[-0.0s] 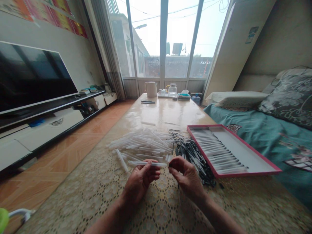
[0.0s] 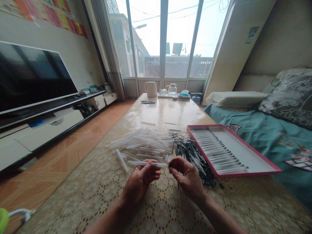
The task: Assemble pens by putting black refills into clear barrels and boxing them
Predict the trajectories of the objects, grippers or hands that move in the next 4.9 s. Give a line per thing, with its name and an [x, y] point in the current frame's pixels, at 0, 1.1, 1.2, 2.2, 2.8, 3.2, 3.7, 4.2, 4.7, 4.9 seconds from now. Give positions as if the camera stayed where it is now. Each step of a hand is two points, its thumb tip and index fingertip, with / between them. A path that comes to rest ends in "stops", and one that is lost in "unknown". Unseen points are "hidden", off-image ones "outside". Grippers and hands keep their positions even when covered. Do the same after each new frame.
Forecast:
clear pen barrel: [151, 164] [153, 165] [153, 165] [153, 165] [153, 165] [153, 166] [153, 165] [153, 168] [164, 157] [167, 155]
left hand: [153, 162]/[156, 162] [155, 164]/[158, 164] [155, 163]/[158, 164] [155, 163]/[158, 164] [155, 163]/[158, 164] [155, 164]/[159, 164] [155, 164]/[159, 164] [159, 167]/[162, 166] [144, 161]/[145, 157] [141, 169]/[148, 164]
right hand: [169, 168]/[170, 168] [171, 165]/[171, 174] [170, 166]/[170, 173] [170, 166]/[170, 175] [169, 166]/[170, 175] [170, 166]/[170, 175] [170, 166]/[172, 176] [170, 168]/[167, 168] [175, 164]/[171, 163] [177, 162]/[173, 161]

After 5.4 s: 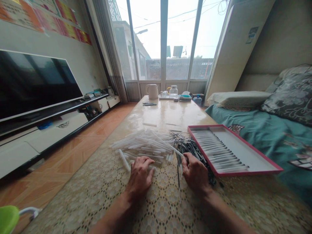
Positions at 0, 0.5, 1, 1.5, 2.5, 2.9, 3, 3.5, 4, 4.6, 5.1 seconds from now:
clear pen barrel: [175, 151] [181, 156] [174, 160] [173, 160] [165, 164] [163, 168] [163, 169] [163, 170] [186, 135] [234, 168] [234, 170]
small clear pen cap: hidden hidden [166, 172] [163, 173] [150, 163] [153, 165] [154, 167] [155, 168] hidden hidden hidden
left hand: [152, 169]/[155, 163] [156, 173]/[161, 168] [166, 181]/[170, 170] [160, 177]/[164, 177] [154, 162]/[154, 162] [156, 163]/[157, 165] [157, 164]/[157, 167] [156, 165]/[157, 167] [155, 160]/[155, 157] [157, 161]/[158, 161] [157, 162]/[158, 163]
right hand: [184, 158]/[182, 157] [189, 158]/[187, 158] [183, 162]/[181, 164] [183, 162]/[181, 163] [172, 167]/[171, 168] [169, 171]/[170, 174] [169, 172]/[171, 176] [166, 172]/[168, 182] [190, 143]/[186, 142] [232, 163]/[231, 167] [218, 157]/[215, 160]

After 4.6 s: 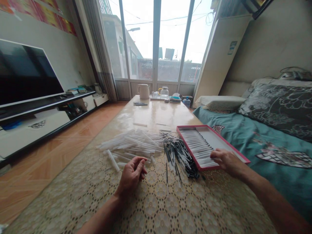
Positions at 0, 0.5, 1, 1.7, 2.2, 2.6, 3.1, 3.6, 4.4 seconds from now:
pile of clear pen barrels: [133, 145] [133, 145] [133, 145] [134, 147] [133, 155] [134, 161] [135, 162] [134, 159] [134, 159]
left hand: [147, 160]/[148, 161] [147, 161]/[147, 162] [151, 172]/[151, 164] [124, 134]/[124, 131] [128, 139]/[128, 135] [128, 144]/[129, 139] [125, 144]/[125, 138] [123, 165]/[126, 161] [137, 177]/[135, 172]
right hand: [213, 159]/[212, 162] [202, 154]/[199, 157] [152, 141]/[155, 136] [140, 130]/[143, 128] [137, 137]/[141, 137] [138, 142]/[142, 141] [144, 140]/[146, 137] [158, 157]/[157, 158] [156, 165]/[155, 166]

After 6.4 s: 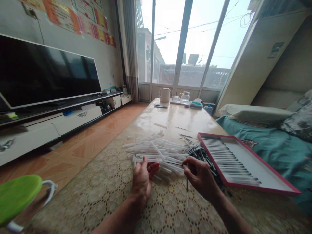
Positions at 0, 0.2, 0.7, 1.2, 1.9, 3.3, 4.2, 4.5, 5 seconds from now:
clear pen barrel: [148, 160] [148, 160] [163, 170] [160, 165] [159, 159] [150, 158] [161, 161] [162, 164] [163, 166]
black pen refill: [175, 164] [177, 160] [179, 158] [187, 152] [183, 154] [174, 165] [197, 151] hidden hidden
left hand: [147, 157]/[148, 160] [147, 157]/[148, 160] [167, 183]/[173, 157] [166, 166]/[169, 155] [161, 161]/[157, 155] [152, 158]/[150, 157] [158, 162]/[158, 159] [162, 164]/[162, 163] [166, 165]/[165, 165]
right hand: [184, 167]/[184, 171] [186, 165]/[185, 168] [184, 160]/[183, 166] [192, 156]/[190, 161] [187, 157]/[186, 163] [182, 168]/[182, 173] [199, 151]/[198, 157] [211, 175]/[205, 175] [210, 173]/[204, 171]

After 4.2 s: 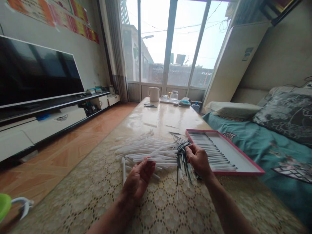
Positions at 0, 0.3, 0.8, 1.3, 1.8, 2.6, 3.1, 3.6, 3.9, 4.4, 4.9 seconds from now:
clear pen barrel: [150, 160] [151, 163] [152, 164] stops
black pen refill: hidden hidden [190, 158] [171, 164] [167, 169] hidden hidden hidden hidden hidden hidden
left hand: [147, 162]/[147, 158] [152, 163]/[151, 162] [155, 163]/[154, 163] [154, 164]/[153, 163] [154, 164]/[153, 162] [155, 163]/[154, 163] [156, 164]/[155, 163] [156, 163]/[155, 163] stops
right hand: [186, 147]/[185, 152] [197, 167]/[192, 168] [196, 166]/[191, 165] [172, 164]/[171, 163] [168, 170]/[169, 169] [169, 168]/[169, 172] [171, 167]/[172, 177] stops

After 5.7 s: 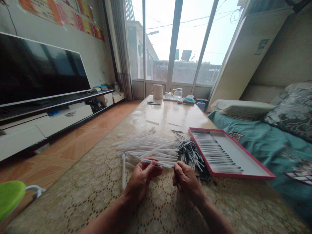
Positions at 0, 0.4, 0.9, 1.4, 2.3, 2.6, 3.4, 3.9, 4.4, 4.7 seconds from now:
clear pen barrel: [157, 163] [162, 162] [170, 158] [173, 158] [172, 158] [172, 158] [172, 159] [172, 159] [167, 169] [166, 169]
small clear pen cap: hidden hidden hidden hidden hidden hidden [158, 174] [159, 174] [150, 158] [152, 161]
left hand: [156, 162]/[156, 160] [155, 160]/[153, 160] [147, 159]/[147, 158] [150, 167]/[153, 158] [150, 168]/[156, 160] [150, 168]/[158, 160] [156, 175]/[161, 174] [155, 179]/[163, 176] [149, 156]/[148, 156] [152, 159]/[150, 161]
right hand: [174, 162]/[176, 175] [174, 165]/[168, 164] [176, 164]/[172, 162] [177, 164]/[175, 164] [176, 164]/[174, 165] [176, 165]/[174, 166] [176, 165]/[174, 167] [176, 165]/[174, 166] [174, 174]/[171, 175] [174, 175]/[171, 177]

